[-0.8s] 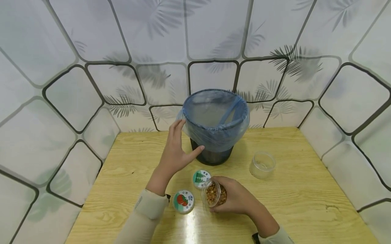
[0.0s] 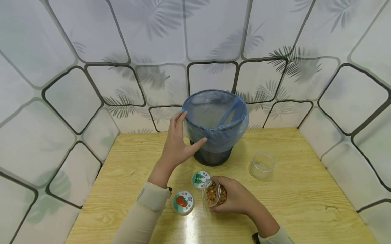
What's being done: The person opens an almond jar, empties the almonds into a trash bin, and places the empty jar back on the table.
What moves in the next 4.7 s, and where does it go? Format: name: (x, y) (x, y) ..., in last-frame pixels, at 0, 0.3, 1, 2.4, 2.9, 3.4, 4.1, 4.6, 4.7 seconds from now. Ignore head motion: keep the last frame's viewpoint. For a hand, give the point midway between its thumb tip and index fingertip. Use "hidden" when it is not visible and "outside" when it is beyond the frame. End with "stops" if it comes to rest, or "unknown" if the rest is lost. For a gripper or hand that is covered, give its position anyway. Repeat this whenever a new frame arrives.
clear plastic almond jar: (215, 194) (215, 194) (215, 194) (216, 194) (214, 194) (219, 192) (235, 175) (241, 166) (243, 164)
left hand: (196, 125) (199, 122) (202, 116) (208, 107) (209, 107) (210, 109) (211, 110) unknown
right hand: (208, 195) (209, 195) (209, 194) (210, 195) (208, 195) (213, 191) (227, 175) (234, 166) (236, 163)

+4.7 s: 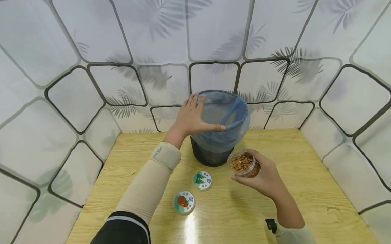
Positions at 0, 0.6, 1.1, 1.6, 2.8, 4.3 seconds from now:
clear plastic almond jar: (244, 164) (253, 149) (259, 140) (261, 131) (259, 118) (259, 107)
right hand: (237, 163) (247, 149) (253, 140) (254, 131) (251, 119) (253, 110)

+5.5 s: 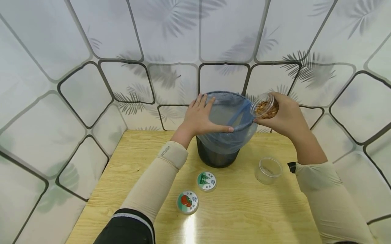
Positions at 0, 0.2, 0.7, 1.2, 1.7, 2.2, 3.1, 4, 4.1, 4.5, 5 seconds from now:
clear plastic almond jar: (265, 107) (264, 106) (264, 105) (263, 103) (262, 102) (260, 102) stops

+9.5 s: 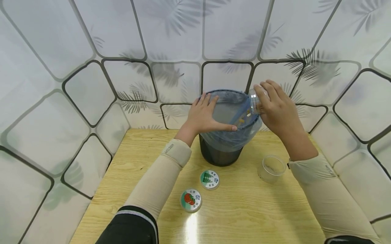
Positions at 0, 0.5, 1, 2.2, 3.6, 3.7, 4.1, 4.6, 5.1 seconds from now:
clear plastic almond jar: (257, 102) (257, 102) (254, 100) (258, 99) (277, 119) (276, 120) (274, 136) (266, 145) (258, 159)
right hand: (260, 94) (261, 93) (258, 93) (263, 93) (275, 115) (275, 119) (273, 133) (264, 144) (256, 156)

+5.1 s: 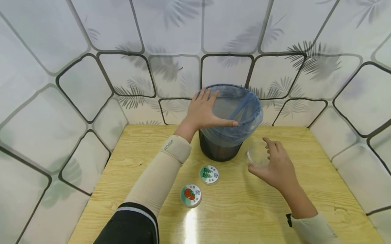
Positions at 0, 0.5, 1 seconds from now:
clear plastic almond jar: (258, 155) (246, 168) (238, 178)
right hand: (256, 151) (241, 166) (235, 175)

